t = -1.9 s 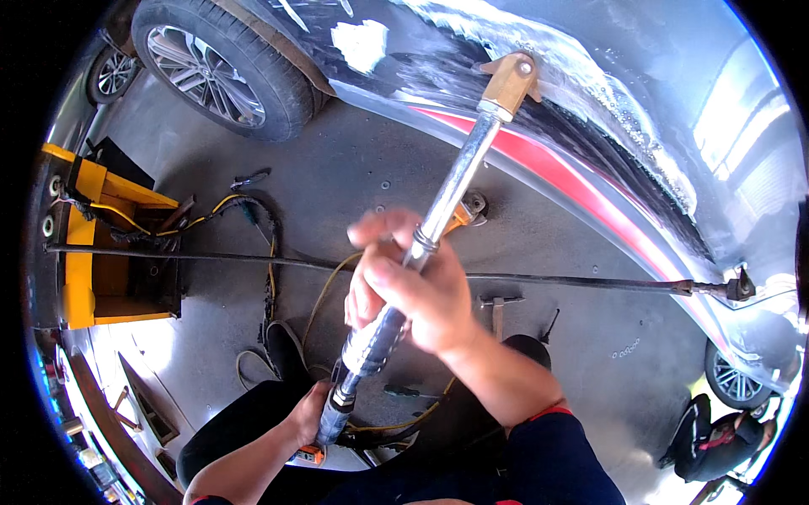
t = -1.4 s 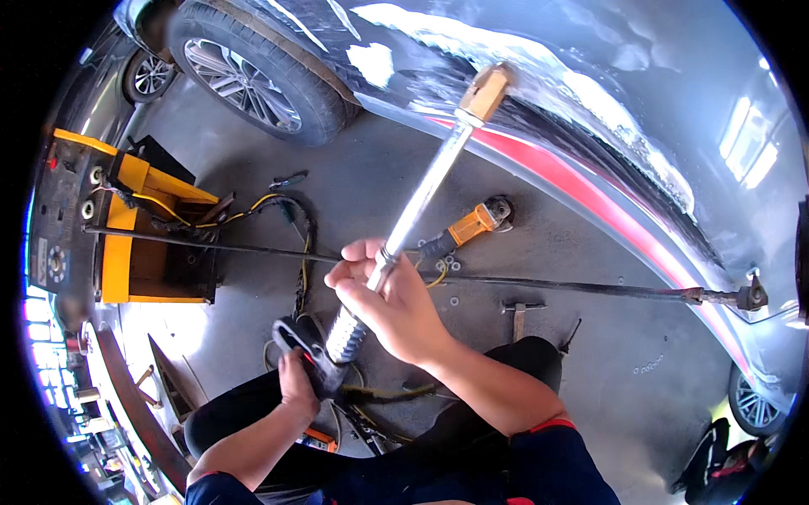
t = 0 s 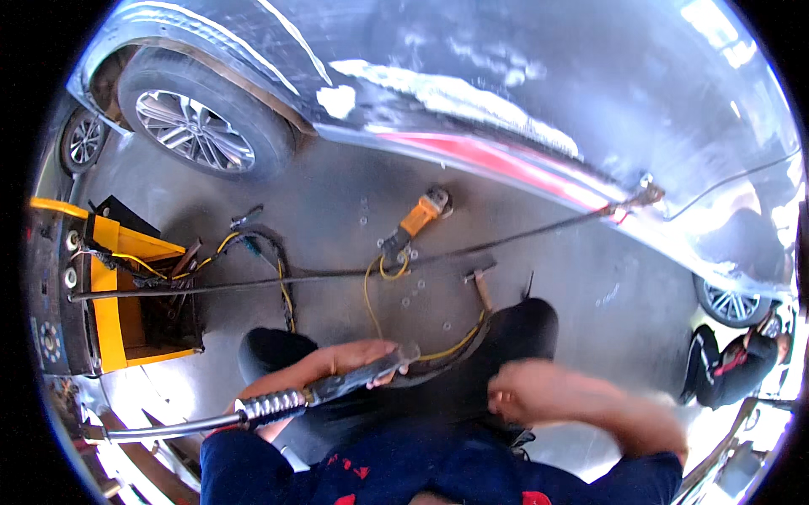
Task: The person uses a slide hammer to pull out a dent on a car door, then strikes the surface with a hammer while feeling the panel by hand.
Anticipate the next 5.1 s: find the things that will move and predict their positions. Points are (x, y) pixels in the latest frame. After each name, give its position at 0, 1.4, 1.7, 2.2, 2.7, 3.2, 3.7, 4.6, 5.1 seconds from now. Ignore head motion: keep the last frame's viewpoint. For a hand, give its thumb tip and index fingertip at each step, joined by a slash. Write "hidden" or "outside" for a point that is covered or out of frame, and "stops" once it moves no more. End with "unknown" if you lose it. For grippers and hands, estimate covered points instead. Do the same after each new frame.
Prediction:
chrome slide hammer with brass tip: (240, 415) (264, 399) (276, 324) (388, 239) (387, 228) (387, 228) (393, 227) (387, 229) (394, 234)
left hand: (395, 346)/(404, 372) (382, 326)/(388, 342) (364, 283)/(379, 296) (329, 334)/(354, 347) (338, 355)/(358, 361) (339, 355)/(359, 360) (347, 347)/(361, 353) (325, 334)/(344, 333) (362, 355)/(374, 361)
right hand: (496, 408)/(500, 401) (259, 413)/(231, 331) (238, 357)/(248, 356) (350, 240)/(355, 247) (360, 228)/(362, 239) (359, 227)/(359, 239) (359, 228)/(361, 240) (355, 271)/(354, 234) (363, 287)/(361, 261)

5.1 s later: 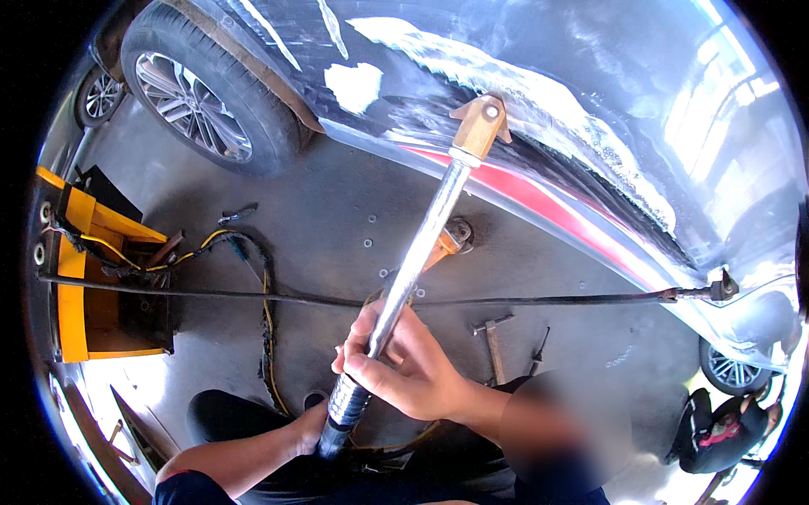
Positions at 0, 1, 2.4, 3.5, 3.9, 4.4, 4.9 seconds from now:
left hand: (345, 404)/(358, 412) (326, 387)/(350, 400) (339, 397)/(355, 409) (293, 365)/(319, 365) (343, 401)/(358, 408) (334, 394)/(352, 404) (326, 383)/(346, 395)
right hand: (356, 366)/(356, 330) (341, 320)/(336, 303) (363, 348)/(367, 342) (345, 338)/(352, 297) (358, 353)/(359, 336) (361, 340)/(363, 329) (339, 337)/(341, 319)

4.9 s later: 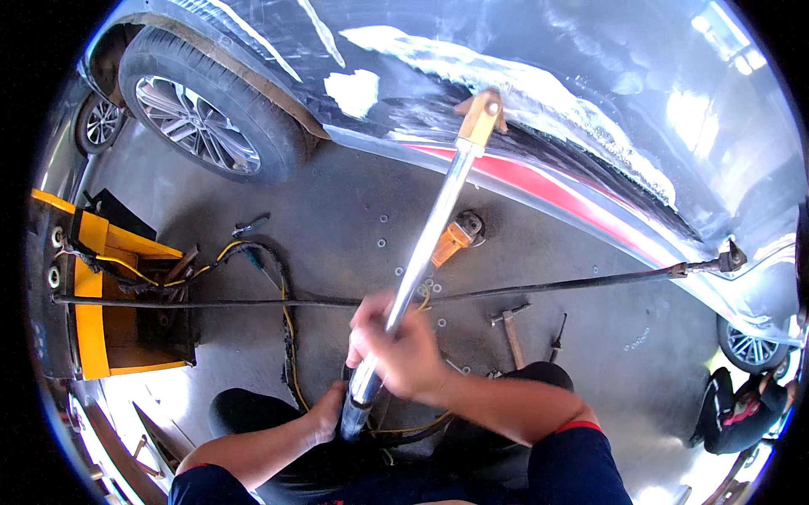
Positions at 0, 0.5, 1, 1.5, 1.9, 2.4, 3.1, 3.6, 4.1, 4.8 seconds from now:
left hand: (347, 383)/(368, 393) (356, 391)/(366, 400) (367, 402)/(379, 411) (350, 387)/(368, 401) (344, 378)/(366, 388) (360, 399)/(371, 406) (351, 386)/(369, 399) (329, 368)/(350, 369) (363, 392)/(378, 403) (350, 390)/(369, 401)
right hand: (356, 333)/(358, 315) (365, 341)/(372, 325) (378, 332)/(381, 331) (360, 312)/(364, 295) (353, 338)/(359, 314) (373, 334)/(376, 333) (366, 300)/(365, 276) (366, 325)/(374, 286) (381, 329)/(386, 321) (373, 296)/(373, 270)

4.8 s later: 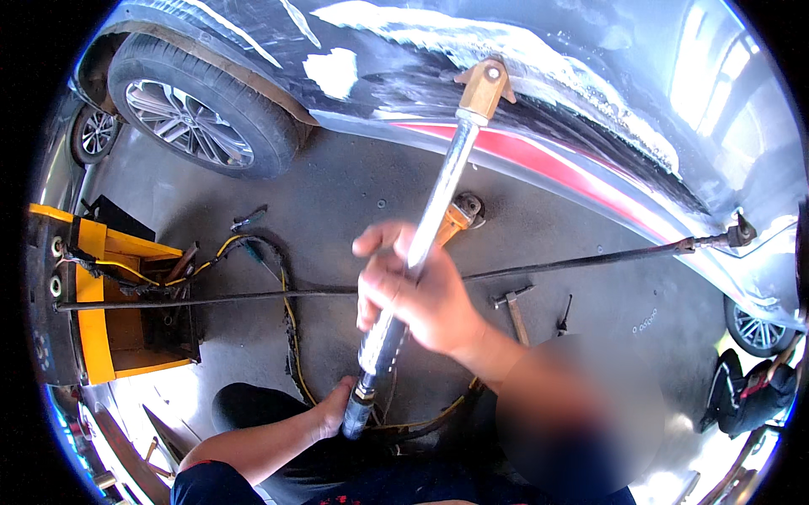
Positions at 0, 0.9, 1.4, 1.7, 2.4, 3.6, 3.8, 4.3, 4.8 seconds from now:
left hand: (354, 379)/(373, 390) (376, 397)/(386, 406) (367, 383)/(385, 395) (357, 379)/(379, 390) (363, 385)/(380, 396) (324, 360)/(351, 362) (380, 413)/(385, 417) (372, 385)/(387, 399) (353, 374)/(373, 384)
right hand: (365, 278)/(365, 252) (364, 340)/(375, 326) (368, 308)/(378, 296) (360, 324)/(364, 301) (362, 331)/(375, 306) (357, 316)/(361, 278) (364, 335)/(374, 314) (371, 320)/(381, 310) (362, 279)/(363, 257)

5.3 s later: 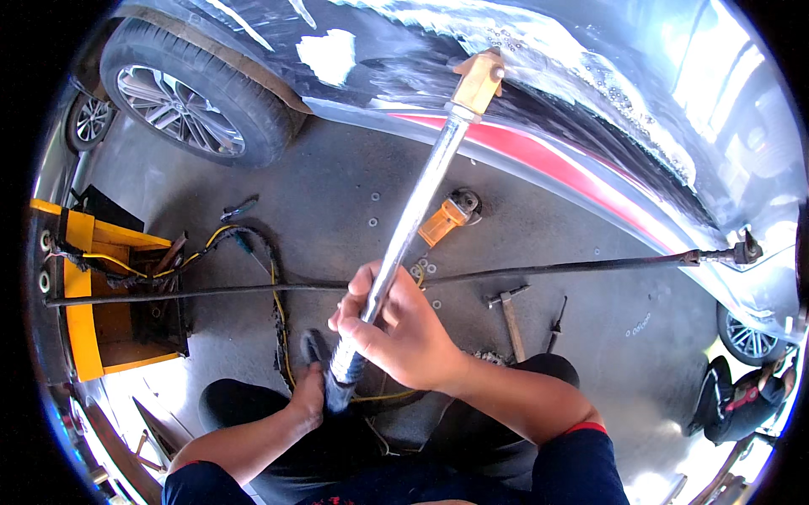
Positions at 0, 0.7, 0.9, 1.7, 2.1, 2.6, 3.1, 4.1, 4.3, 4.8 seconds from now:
chrome slide hammer with brass tip: (402, 240) (417, 248) (415, 247) (406, 254) (417, 250) (411, 244) (409, 243) (416, 243) (421, 245) (409, 236)
left hand: (323, 362)/(346, 370) (360, 388)/(373, 397) (352, 377)/(369, 387) (363, 405)/(368, 406) (352, 378)/(369, 387) (351, 375)/(370, 384) (345, 372)/(363, 379) (355, 377)/(371, 385) (354, 379)/(371, 387) (316, 354)/(338, 354)
right hand: (350, 327)/(354, 289) (356, 334)/(365, 316) (345, 317)/(348, 296) (356, 351)/(367, 306) (368, 331)/(377, 300) (344, 339)/(343, 309) (343, 332)/(342, 305) (364, 333)/(373, 310) (359, 314)/(363, 278) (357, 319)/(364, 270)

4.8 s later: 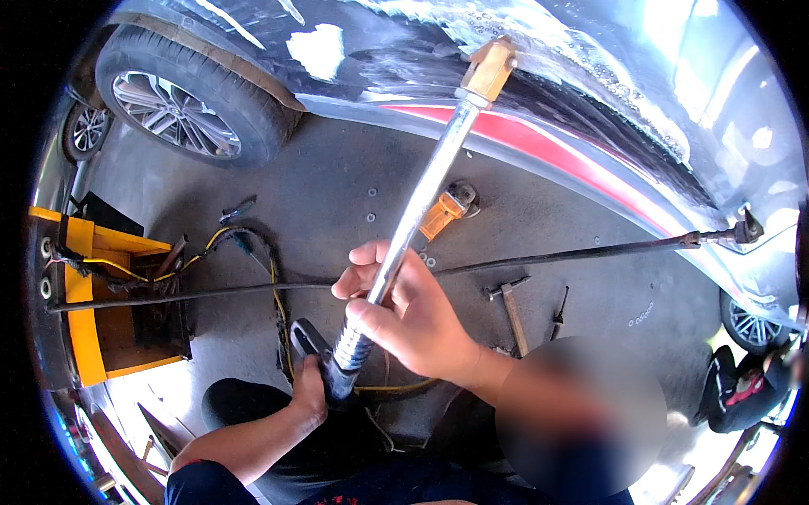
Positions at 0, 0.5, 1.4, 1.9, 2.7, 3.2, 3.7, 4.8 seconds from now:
chrome slide hammer with brass tip: (406, 227) (424, 238) (427, 240) (426, 238) (403, 261) (380, 265) (396, 267) (405, 269)
left hand: (318, 350)/(340, 349) (362, 378)/(378, 388) (358, 381)/(376, 391) (356, 381)/(372, 388) (322, 427)/(346, 435) (286, 429)/(297, 422) (333, 422)/(357, 424) (326, 414)/(357, 425)
right hand: (354, 309)/(360, 259) (369, 321)/(380, 305) (366, 314)/(372, 304) unknown

